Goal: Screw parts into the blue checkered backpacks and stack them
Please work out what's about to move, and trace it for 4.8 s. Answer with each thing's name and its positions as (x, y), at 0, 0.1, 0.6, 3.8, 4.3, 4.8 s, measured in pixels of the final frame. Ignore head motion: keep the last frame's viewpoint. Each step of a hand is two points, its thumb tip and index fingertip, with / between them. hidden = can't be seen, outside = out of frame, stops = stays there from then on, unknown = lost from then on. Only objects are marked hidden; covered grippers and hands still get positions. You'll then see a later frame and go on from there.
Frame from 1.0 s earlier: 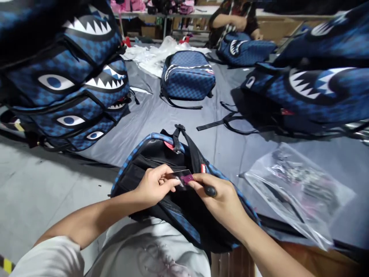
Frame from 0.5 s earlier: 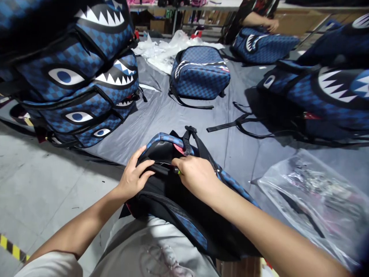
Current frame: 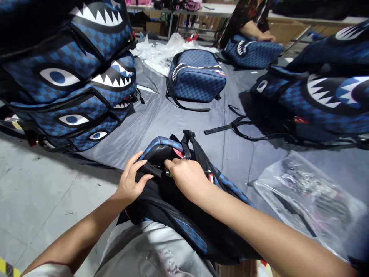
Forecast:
blue checkered shark backpack: (184, 202) (184, 201) (195, 205) (209, 48) stops
blue checkered shark backpack: hidden hidden hidden outside (110, 106) (156, 182)
green and black screwdriver: (169, 173) (162, 170) (229, 177) hidden hidden (217, 188)
left hand: (150, 172)/(146, 161) (149, 172)/(146, 161) (151, 167)/(139, 144) outside unknown
right hand: (173, 166)/(168, 169) (165, 163)/(159, 164) (198, 177)/(193, 180) unknown

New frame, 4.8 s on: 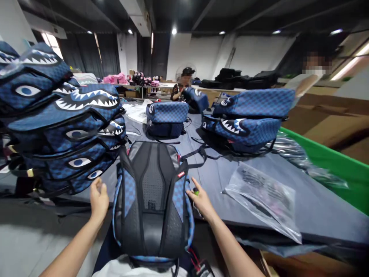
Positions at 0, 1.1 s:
blue checkered shark backpack: (153, 200) (146, 191)
green and black screwdriver: (195, 191) (179, 180)
right hand: (186, 184)/(191, 173) (176, 178)/(180, 174)

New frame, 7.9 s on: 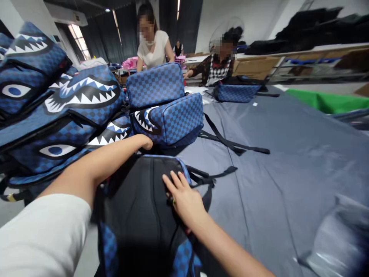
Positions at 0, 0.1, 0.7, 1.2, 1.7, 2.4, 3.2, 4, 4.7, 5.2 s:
blue checkered shark backpack: (149, 219) (149, 228) (143, 230) (126, 261) (141, 244) (142, 227) (140, 225) (143, 226) (150, 260) outside
green and black screwdriver: (172, 200) (177, 201) (176, 246) outside (218, 266) (204, 229) (205, 225) (208, 225) (176, 254) (160, 275)
right hand: (173, 194)/(162, 179) (175, 193)/(168, 177) (166, 244)/(174, 217) outside (198, 247)/(196, 247) (187, 219)/(187, 226) (189, 216)/(189, 226) (187, 216)/(188, 225) (168, 240)/(176, 216) (156, 251)/(150, 250)

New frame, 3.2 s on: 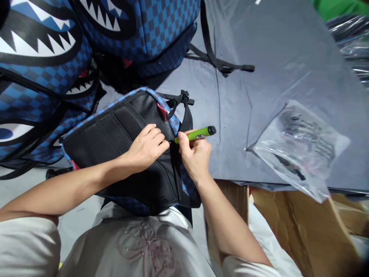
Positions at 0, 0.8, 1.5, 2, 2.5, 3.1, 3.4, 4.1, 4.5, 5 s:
blue checkered shark backpack: (131, 152) (135, 152) (148, 172) (138, 212) (146, 190) (145, 180) (143, 177) (141, 176) (137, 175) (134, 175)
green and black screwdriver: (197, 134) (200, 133) (173, 160) (160, 177) (161, 196) (169, 160) (171, 160) (169, 156) (169, 159) (164, 157)
left hand: (166, 144)/(163, 145) (167, 143)/(163, 144) (159, 149)/(154, 137) (132, 170)/(125, 154) (143, 145)/(164, 107) (150, 138)/(167, 110) (150, 136)/(166, 108) (157, 134)/(182, 111) (157, 129)/(182, 108) (158, 131)/(181, 109)
right hand: (181, 131)/(180, 140) (179, 131)/(179, 140) (163, 152)/(170, 130) (153, 163)/(148, 163) (148, 191)/(147, 174) (160, 163)/(155, 153) (165, 161)/(156, 153) (165, 159)/(158, 157) (163, 159)/(160, 158) (157, 154)/(153, 151)

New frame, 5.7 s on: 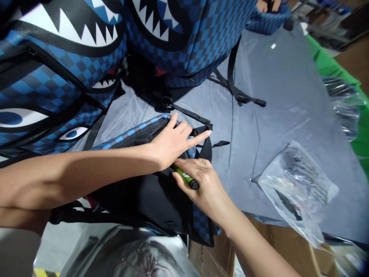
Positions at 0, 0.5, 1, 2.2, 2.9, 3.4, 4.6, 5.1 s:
blue checkered shark backpack: (145, 189) (146, 190) (155, 202) (157, 197) (155, 195) (151, 193) (150, 186) (151, 175)
green and black screwdriver: (186, 176) (186, 177) (169, 172) (161, 162) (168, 164) (163, 160) (168, 163) (280, 202)
left hand: (182, 145)/(210, 131) (182, 144)/(209, 129) (144, 154)/(183, 113) (144, 135)/(173, 110) (146, 135)/(173, 111) (147, 134)/(172, 111) (143, 132)/(171, 111) unknown
right hand: (177, 173)/(173, 168) (178, 174)/(173, 168) (160, 169)/(156, 160) (157, 162)/(152, 151) (163, 164)/(154, 155) (160, 162)/(151, 152) (156, 160)/(152, 150) (272, 197)/(264, 186)

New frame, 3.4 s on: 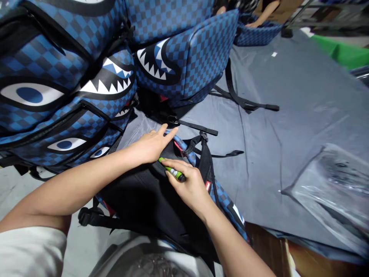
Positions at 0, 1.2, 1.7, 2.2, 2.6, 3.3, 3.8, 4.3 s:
blue checkered shark backpack: (164, 202) (163, 196) (164, 186) (165, 179) (161, 188) (161, 193) (166, 215) (159, 209)
green and black screwdriver: (172, 170) (177, 173) (316, 216) hidden hidden (287, 195) (204, 168) (166, 167)
clear plastic bag of parts: (334, 191) (334, 191) (334, 191) (334, 182) (290, 164) (283, 162) stops
small black and magenta card: hidden hidden hidden hidden hidden (273, 182) (183, 160) hidden
right hand: (170, 172)/(161, 164) (166, 171)/(162, 162) (303, 210)/(291, 198) (272, 174)/(281, 171) (260, 177)/(257, 167) (281, 193)/(269, 187) (193, 162)/(186, 161) (171, 168)/(164, 168)

